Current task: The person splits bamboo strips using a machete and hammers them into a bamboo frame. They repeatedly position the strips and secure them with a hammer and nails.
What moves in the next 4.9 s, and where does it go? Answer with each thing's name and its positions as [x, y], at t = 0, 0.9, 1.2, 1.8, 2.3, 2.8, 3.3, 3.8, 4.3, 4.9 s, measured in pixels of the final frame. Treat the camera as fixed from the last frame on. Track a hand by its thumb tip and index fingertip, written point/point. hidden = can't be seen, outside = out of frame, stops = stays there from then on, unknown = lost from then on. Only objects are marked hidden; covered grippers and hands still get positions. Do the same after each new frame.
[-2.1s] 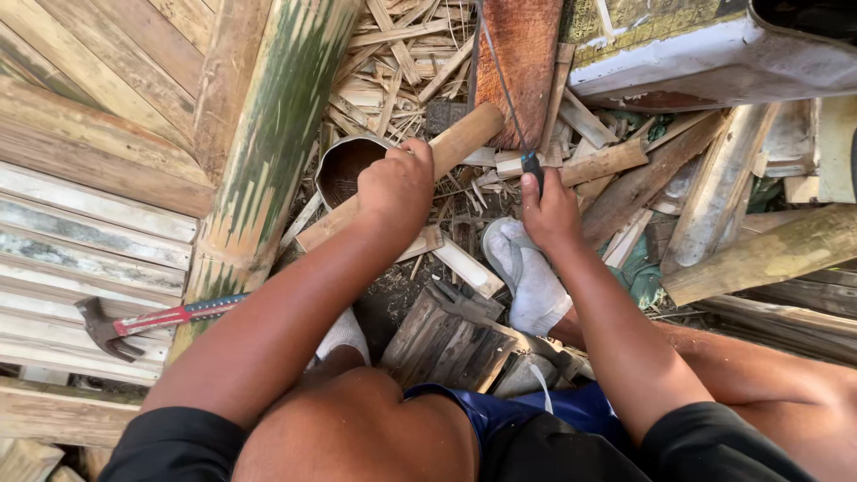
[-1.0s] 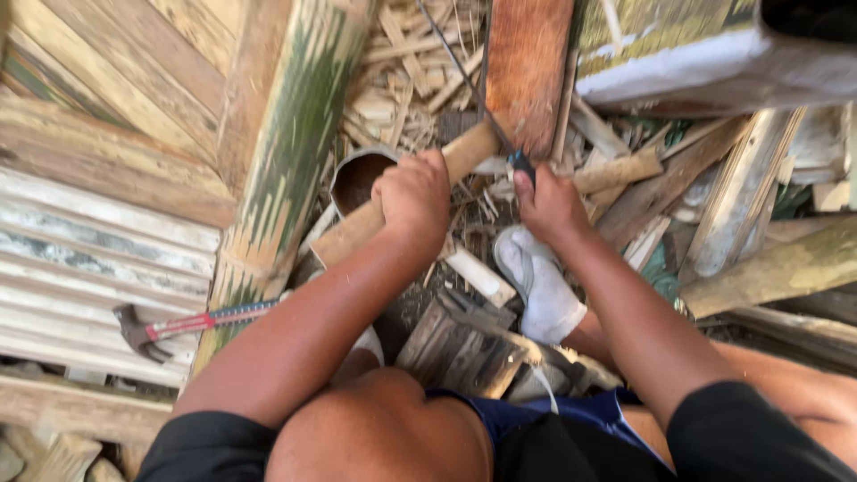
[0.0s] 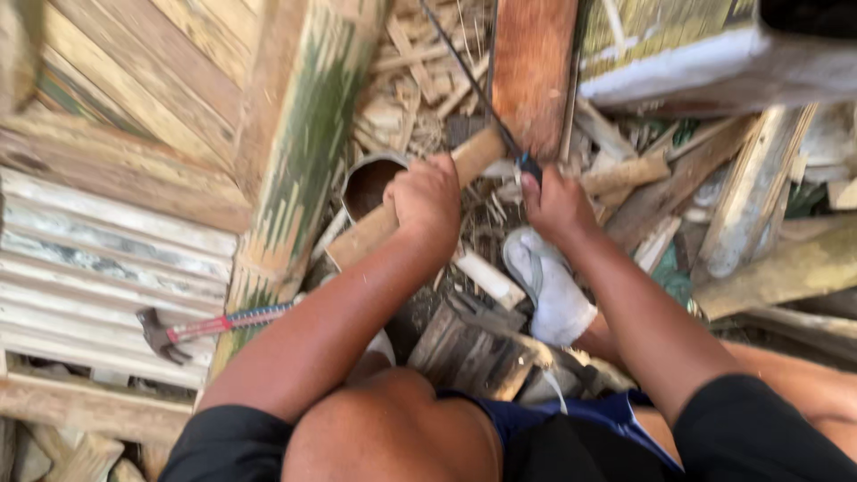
machete with black and blue handle: [485, 102] [535, 113] [534, 116] [518, 107] [472, 89] [502, 111] [493, 67] [428, 92] [493, 55] [424, 97]
short tan bamboo slat: [416, 195] [421, 100] [404, 115] [418, 168] stops
left hand: [434, 198]/[425, 163] [456, 141]/[437, 123] [449, 114]/[441, 86] [464, 145]/[451, 131] [460, 143]/[443, 128] [462, 145]/[448, 130] [461, 145]/[447, 129] [462, 142]/[449, 130] [465, 141]/[448, 122] [459, 141]/[444, 130]
right hand: [521, 174]/[542, 178] [557, 179]/[539, 196] [557, 180]/[532, 202] [528, 176]/[532, 181] [518, 170]/[525, 163] [518, 165]/[535, 170] [520, 163]/[533, 169] [510, 186]/[517, 174] [517, 148]/[532, 158] [513, 168]/[524, 166]

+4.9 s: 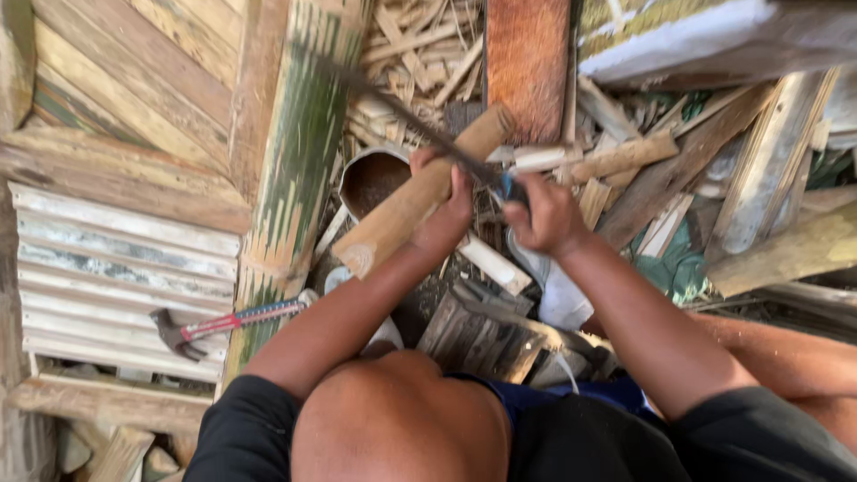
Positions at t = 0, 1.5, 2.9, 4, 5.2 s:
machete with black and blue handle: [422, 129] hidden [353, 335] stops
short tan bamboo slat: [423, 190] [223, 402] [235, 410] [224, 417] [247, 396]
red-handled claw hammer: [222, 324] [265, 377] [288, 344] [258, 371] [268, 459]
left hand: [459, 166]/[443, 156] [220, 413]/[194, 414] [218, 405]/[185, 394] [194, 405]/[172, 407] [231, 398]/[223, 405]
right hand: [512, 188]/[524, 185] [354, 348]/[349, 337] [359, 342]/[358, 334] [310, 404]/[305, 397] [279, 456]/[277, 436]

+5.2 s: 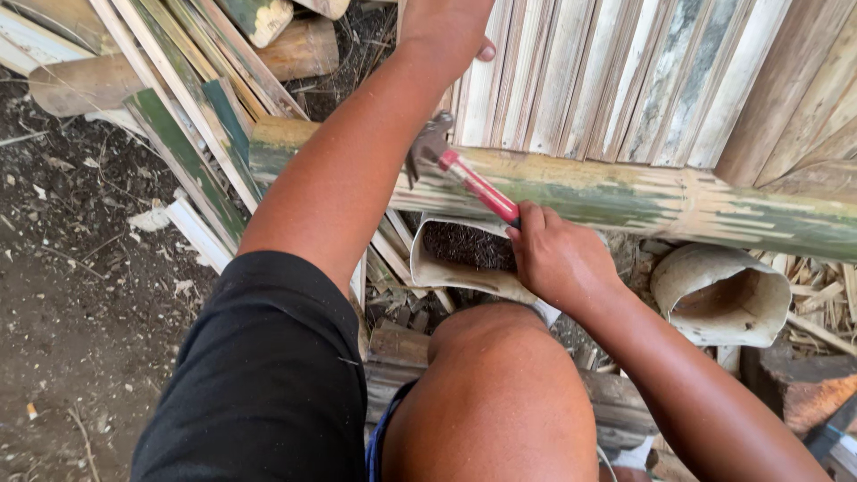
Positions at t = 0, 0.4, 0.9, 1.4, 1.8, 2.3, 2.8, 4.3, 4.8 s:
short tan bamboo slat: [475, 67] [476, 65] [475, 55] [475, 55] [475, 55] [490, 26] [451, 62] stops
red-handled claw hammer: [485, 191] [504, 187] [558, 171] [593, 199] [600, 171] [626, 15] outside outside outside
left hand: [484, 45]/[466, 24] [473, 50]/[472, 14] [479, 259]/[482, 258] [486, 242]/[489, 237] [494, 258]/[475, 256] outside outside unknown
right hand: [514, 226]/[529, 207] [522, 225]/[542, 221] [570, 216]/[574, 217] [602, 240]/[597, 238] [612, 213]/[606, 217] [628, 97]/[610, 117] [626, 19]/[611, 45] outside/[596, 1] outside

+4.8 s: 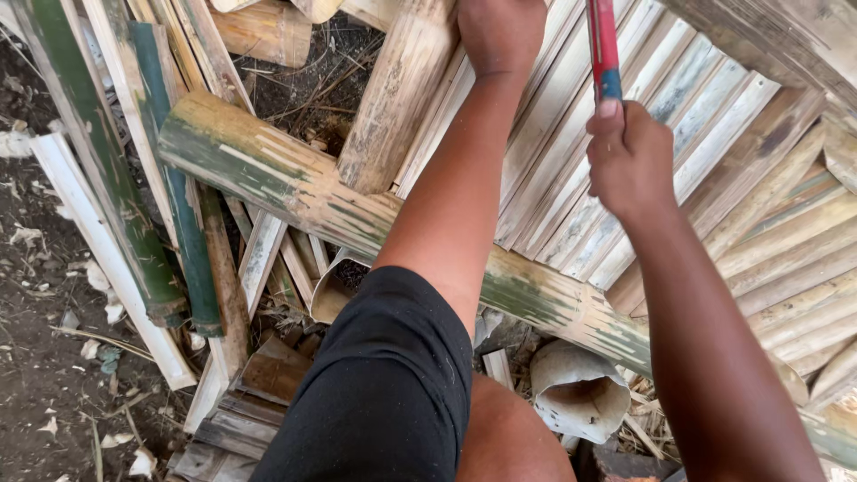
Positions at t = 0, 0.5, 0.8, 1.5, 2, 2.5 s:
red-handled claw hammer: [604, 40] [605, 182] [504, 249] [470, 249] [493, 256] [501, 261]
right hand: [606, 98]/[599, 133] [594, 240]/[569, 261] [507, 316]/[509, 316] [481, 306]/[494, 312] [490, 312]/[497, 323] [497, 316]/[496, 324]

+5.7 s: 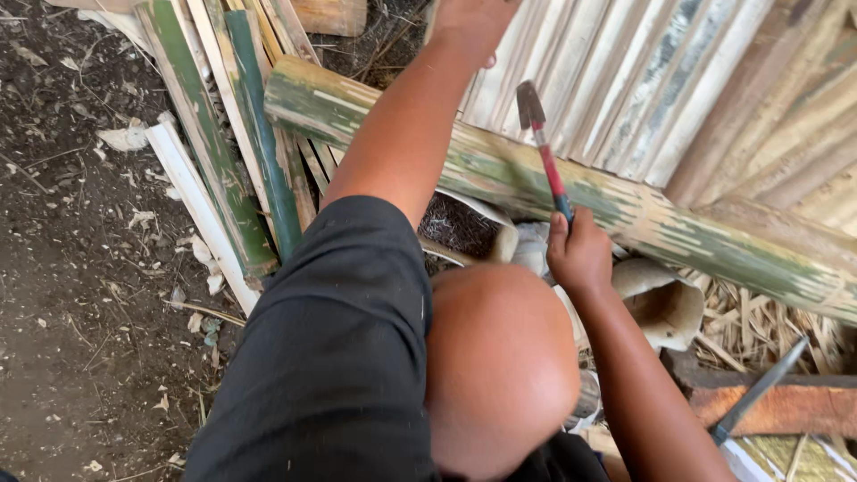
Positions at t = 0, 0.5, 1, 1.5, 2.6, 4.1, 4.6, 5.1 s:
red-handled claw hammer: [549, 167] [619, 138] [647, 186] stops
long orange-green bamboo strip: hidden hidden hidden hidden [283, 164] outside [820, 420] [833, 383]
left hand: [490, 46]/[514, 1] [325, 226]/[316, 218] [322, 273]/[303, 255] [328, 250]/[308, 225] [239, 90]/[233, 71] outside unknown
right hand: [556, 216]/[569, 223] [590, 221]/[605, 224] [608, 227]/[624, 224] [603, 234]/[620, 225] [660, 246]/[687, 231] [655, 346]/[696, 331] [705, 435]/[700, 426] [743, 424]/[743, 409]

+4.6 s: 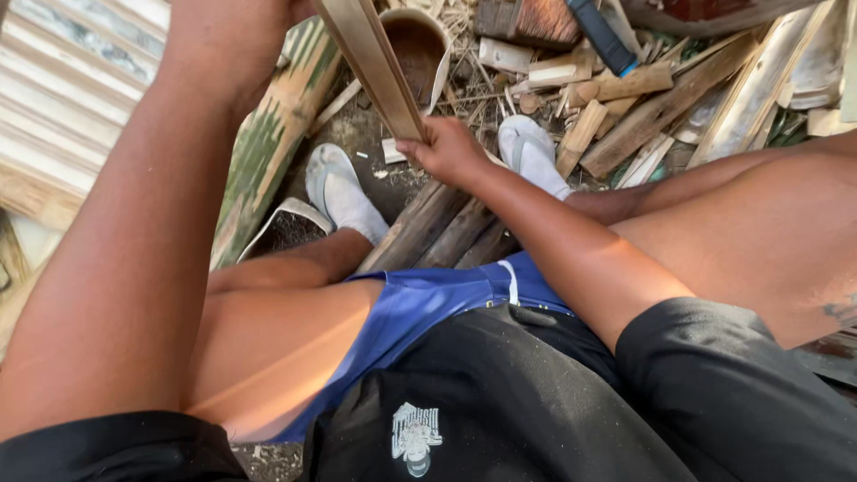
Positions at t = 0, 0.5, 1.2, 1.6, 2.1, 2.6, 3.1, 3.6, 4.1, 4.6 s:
long orange-green bamboo strip: [364, 47] [250, 102] [170, 249] [209, 263] [184, 271] [217, 179] [221, 205] [208, 174] [232, 87] outside
bunch of split bamboo strips: [194, 443] [194, 443] [194, 443] [194, 443] [194, 443] [194, 443] [227, 469] [227, 459] [237, 424] outside
right hand: [400, 151]/[406, 146] [319, 162]/[322, 150] [242, 288]/[263, 282] [257, 294]/[278, 290] [250, 301]/[258, 290] [277, 193]/[267, 190] [253, 238]/[247, 234] [264, 216]/[240, 184] [301, 142]/[302, 104] outside

